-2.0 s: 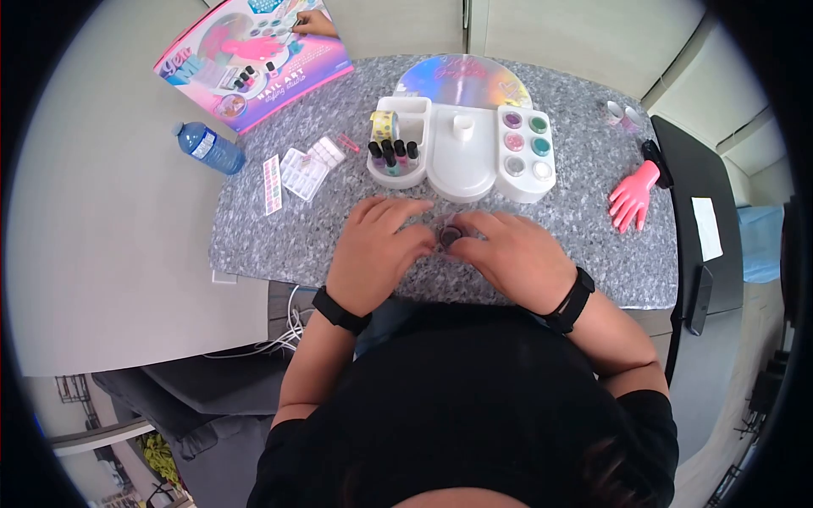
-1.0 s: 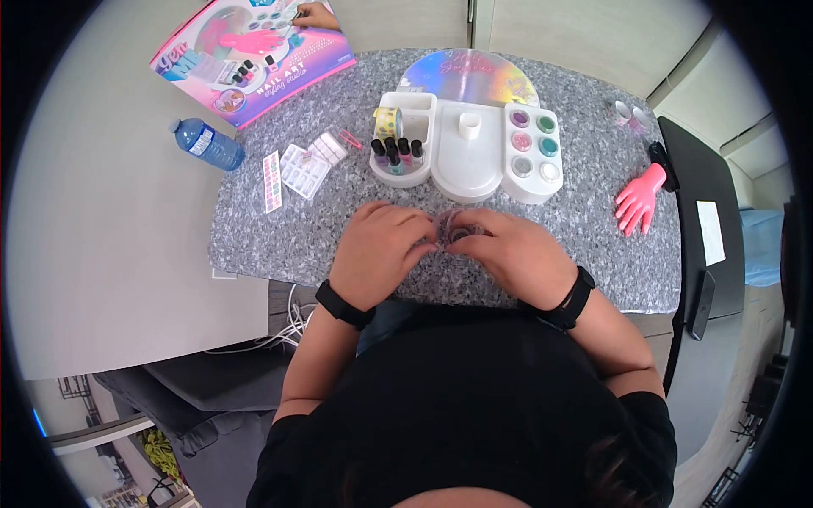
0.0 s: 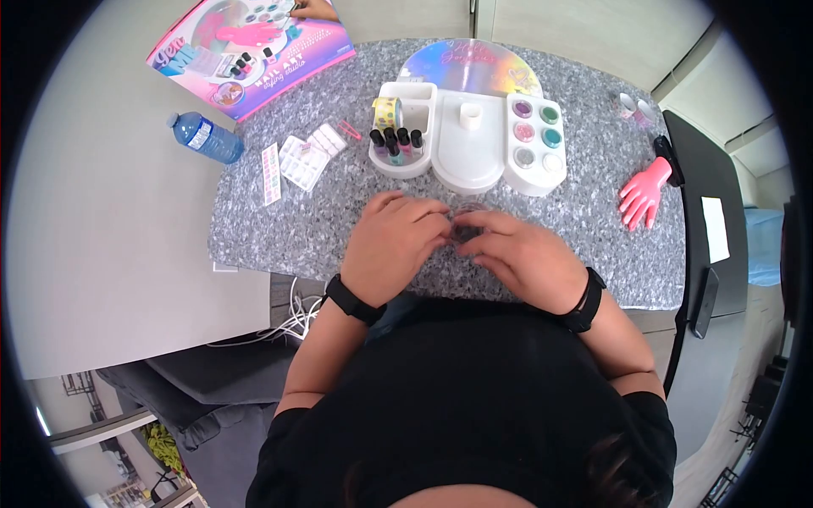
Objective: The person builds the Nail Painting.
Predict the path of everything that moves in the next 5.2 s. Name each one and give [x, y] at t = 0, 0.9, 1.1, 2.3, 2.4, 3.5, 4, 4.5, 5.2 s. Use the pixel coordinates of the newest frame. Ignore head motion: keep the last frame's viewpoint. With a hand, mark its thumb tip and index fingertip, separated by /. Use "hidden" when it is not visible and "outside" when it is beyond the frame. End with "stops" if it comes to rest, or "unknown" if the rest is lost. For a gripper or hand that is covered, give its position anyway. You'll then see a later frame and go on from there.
purple patterned tape roll: [645, 114] [645, 114] [645, 114] [645, 114] [645, 114] [519, 218] [484, 224] [479, 223] [476, 230]
left hand: [439, 237]/[439, 229] [455, 243]/[456, 231] [459, 243]/[462, 229] [473, 262]/[490, 204] [469, 272]/[492, 211] [479, 267]/[497, 216] [457, 242]/[456, 223] [457, 231]/[450, 217] [448, 248]/[446, 241]
right hand: [481, 259]/[468, 247] [504, 235]/[502, 228] [504, 233]/[502, 226] [633, 137]/[626, 117] [649, 114]/[644, 98] [544, 235]/[538, 229] [499, 257]/[500, 247] [506, 240]/[497, 232] [511, 247]/[496, 238]

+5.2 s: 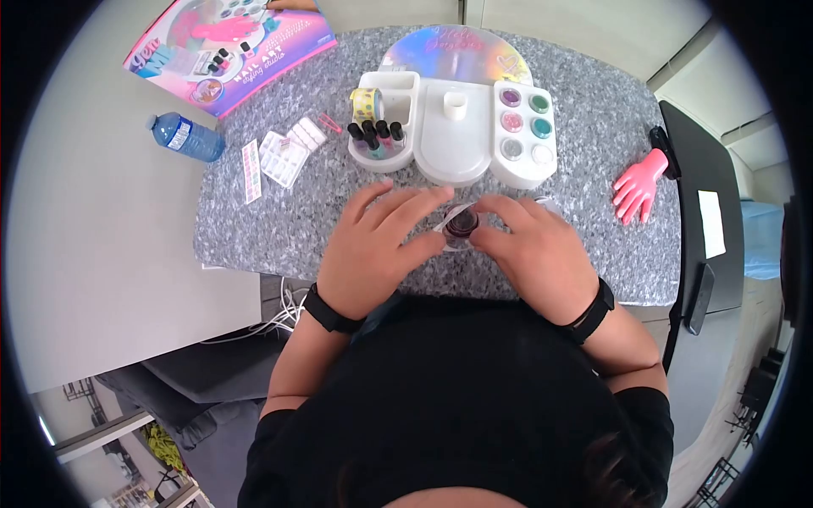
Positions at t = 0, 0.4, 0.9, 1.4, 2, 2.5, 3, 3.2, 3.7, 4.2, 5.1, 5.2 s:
nested thin pink tape rolls: [461, 224] [461, 216] [453, 204] [461, 214] [464, 211] [464, 211] [456, 208] [459, 216] [457, 208] [410, 95] [420, 159] [421, 161]
purple patterned tape roll: [459, 229] [461, 218] [456, 205] hidden hidden hidden hidden hidden hidden hidden hidden hidden
pale lilac tape roll: [547, 206] [547, 206] [537, 216] [498, 214] [464, 212] [464, 213] [456, 211] hidden hidden hidden hidden hidden
left hand: [430, 246]/[428, 240] [429, 231]/[427, 225] [433, 225]/[437, 189] [457, 243]/[465, 194] [435, 229]/[432, 214] [436, 223]/[434, 214] [441, 223]/[441, 185] [443, 234]/[448, 191] [448, 230]/[446, 177] [389, 193]/[365, 154] [306, 165]/[273, 133] [296, 159]/[261, 119]
right hand: [497, 245]/[481, 236] [493, 237]/[480, 227] [541, 242]/[545, 221] [527, 240]/[518, 225] [493, 235]/[487, 222] [485, 244]/[486, 234] [487, 236]/[470, 201] [486, 239]/[467, 200] [479, 228]/[478, 177] [407, 99]/[403, 45] [427, 168]/[413, 130] [435, 164]/[422, 122]

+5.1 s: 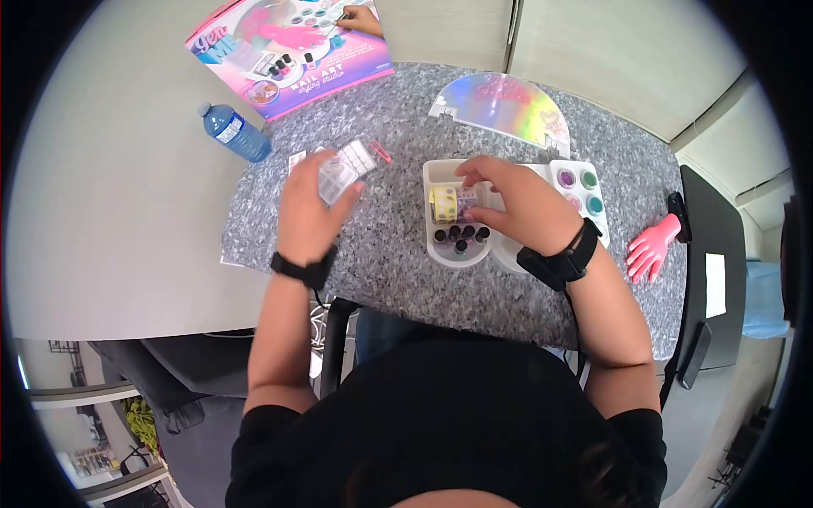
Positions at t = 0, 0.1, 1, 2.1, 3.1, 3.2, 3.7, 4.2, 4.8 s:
white compartment nail tray: [333, 180] [333, 180] [341, 166] [458, 156] [458, 139] stops
clear pack of false nails: [357, 159] [357, 159] [357, 159] [354, 161] [435, 149] [451, 157] [459, 165] stops
transparent nail sticker sheet: hidden hidden hidden hidden hidden hidden hidden [289, 181] [311, 164]
pink nail sticker strip: [296, 160] [296, 160] [296, 160] [296, 160] [296, 160] [296, 160] [296, 160] [291, 185] [314, 173]
left hand: [356, 188]/[330, 151] [344, 179]/[316, 133] [361, 190]/[317, 120] [353, 164]/[326, 131] [405, 142]/[409, 123] [421, 142]/[429, 129] [444, 165]/[455, 151] [306, 209]/[278, 163] [314, 206]/[299, 154]
right hand: [472, 212]/[464, 176] [480, 211]/[475, 171] [497, 222]/[500, 176] [489, 147]/[484, 129] [576, 193]/[579, 162] [599, 205]/[604, 185] [626, 225]/[627, 212] [598, 228]/[602, 205] [602, 230]/[603, 211]

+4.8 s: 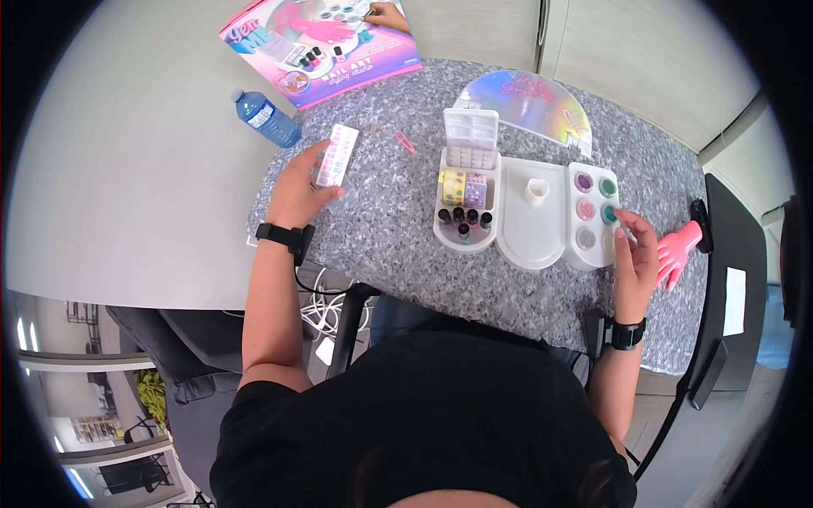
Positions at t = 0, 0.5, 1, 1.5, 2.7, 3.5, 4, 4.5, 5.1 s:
transparent nail sticker sheet: [339, 152] [389, 144] [468, 150] [468, 149] hidden hidden hidden hidden hidden
pink nail sticker strip: [337, 157] [378, 153] [378, 153] [378, 153] [467, 148] [470, 155] stops
left hand: [338, 191]/[326, 141] [370, 135]/[363, 94] [456, 148]/[459, 137] [365, 162]/[349, 105] [435, 148]/[443, 140] [368, 131]/[363, 115] [396, 143]/[397, 129] [399, 160]/[395, 154] [395, 144]/[394, 138]
right hand: [619, 229]/[622, 210] [618, 228]/[619, 211] [617, 230]/[618, 213] [616, 232]/[617, 215] [618, 231]/[618, 214] [617, 231]/[617, 214] [616, 232]/[617, 215] [618, 225]/[620, 211] [600, 233]/[599, 217]

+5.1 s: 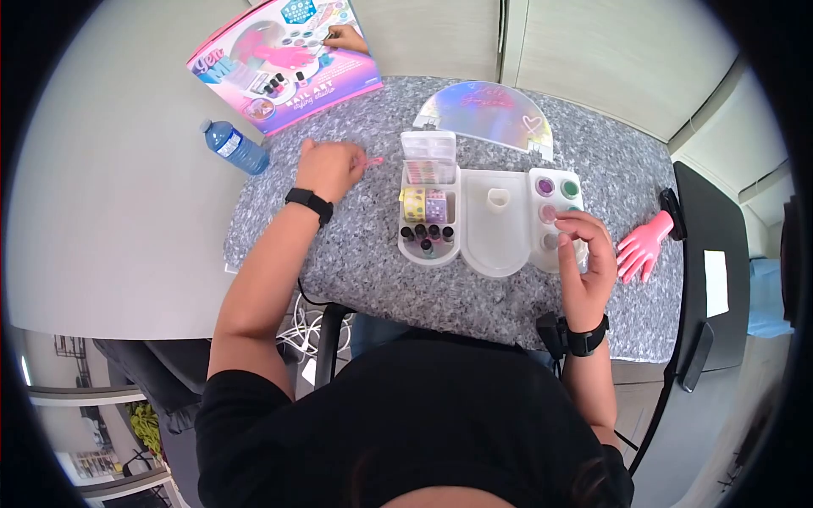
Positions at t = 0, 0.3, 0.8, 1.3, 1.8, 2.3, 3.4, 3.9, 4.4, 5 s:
pink tweezers: [372, 163] [387, 184] [389, 185] [454, 205] [457, 215] [463, 224] [460, 221] [458, 205] [456, 172] [459, 177]
left hand: [359, 165]/[358, 159] [365, 168]/[360, 161] [374, 191]/[371, 186] [432, 222]/[432, 203] [415, 206]/[423, 189] [431, 231]/[435, 212] [431, 238]/[426, 226] [432, 216]/[432, 203] [387, 129]/[399, 119] [410, 179]/[416, 151]
right hand: [563, 235]/[560, 220] [507, 211]/[498, 192] [475, 214]/[465, 197] [447, 215]/[445, 194] [462, 223]/[470, 203] [469, 234]/[476, 210] [464, 224]/[459, 188] [466, 206]/[465, 189] [458, 171]/[468, 162] [620, 228]/[650, 209]

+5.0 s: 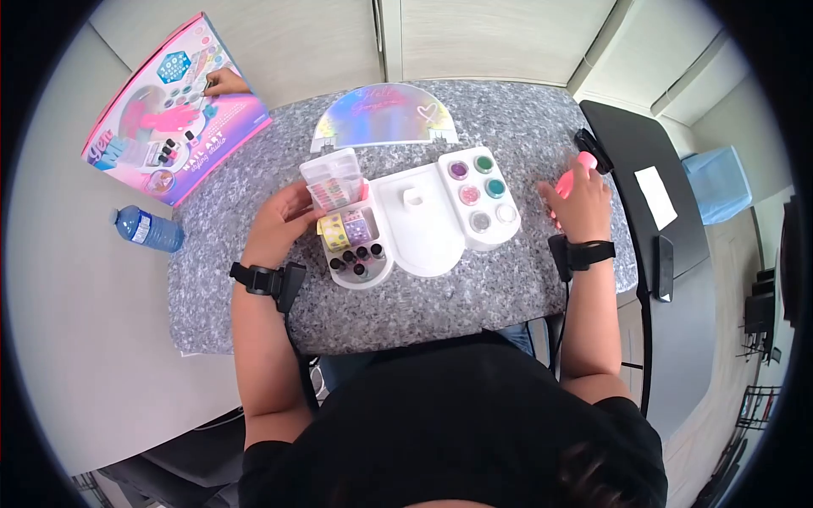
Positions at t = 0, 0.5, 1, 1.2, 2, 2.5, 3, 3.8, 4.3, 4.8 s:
white nail studio base tray: [420, 218] [420, 218] [420, 218] [420, 218] [407, 192] stops
holographic semicircle backdrop: [384, 116] [384, 116] [384, 116] [384, 116] [384, 116] [384, 116] [384, 105] [399, 111] [399, 113] [402, 104]
pink practice hand: [569, 184] [551, 163] [441, 194] [429, 192] [405, 170] [412, 178] stops
left hand: [322, 207]/[320, 177] [325, 214]/[326, 190] [328, 215]/[327, 190] [328, 216]/[327, 191] [300, 165]/[299, 151] [283, 122]/[303, 120] [314, 143]/[322, 134] [313, 158]/[322, 148] [306, 148]/[309, 137] [293, 154]/[305, 163]
right hand: [545, 182]/[570, 154] [550, 195]/[569, 147] [434, 242]/[438, 184] [422, 238]/[427, 181] [394, 214]/[398, 166] [493, 77]/[468, 95] [474, 95]/[462, 103] [482, 120]/[479, 120] [475, 114]/[473, 115] [495, 124]/[496, 155]

